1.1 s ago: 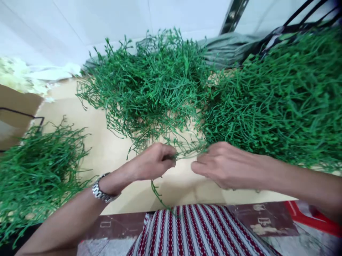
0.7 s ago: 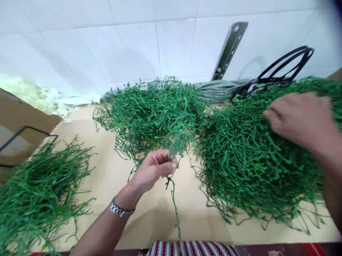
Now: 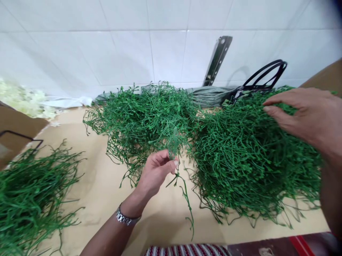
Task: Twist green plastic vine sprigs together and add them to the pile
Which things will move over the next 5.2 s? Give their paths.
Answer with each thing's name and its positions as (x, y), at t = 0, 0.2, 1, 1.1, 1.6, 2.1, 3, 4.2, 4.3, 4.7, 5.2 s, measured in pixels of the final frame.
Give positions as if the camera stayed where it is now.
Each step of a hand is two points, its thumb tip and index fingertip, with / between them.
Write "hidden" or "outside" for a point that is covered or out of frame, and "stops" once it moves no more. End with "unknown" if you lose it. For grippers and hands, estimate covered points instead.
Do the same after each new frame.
green plastic vine sprig bunch: (174, 158) (180, 155) (177, 161) (175, 161) (176, 165) (176, 168) (175, 171) (176, 175) (175, 175) (176, 178) (178, 185)
left hand: (181, 163)/(177, 166) (185, 159)/(182, 163) (178, 169)/(169, 175) (176, 168)/(169, 174) (178, 168)/(175, 177) (176, 171)/(176, 181) (176, 178)/(170, 187) (177, 181)/(171, 191) (175, 180)/(172, 187) (170, 182)/(170, 192) (172, 194)/(169, 200)
right hand: (262, 110)/(262, 105) (203, 153)/(200, 144) (194, 173)/(195, 179) (193, 172)/(195, 178) (180, 169)/(178, 167) (181, 171)/(176, 169) (178, 176)/(182, 182) (178, 184)/(186, 192) (180, 184)/(186, 192) (181, 183)/(187, 192) (184, 192)/(194, 199)

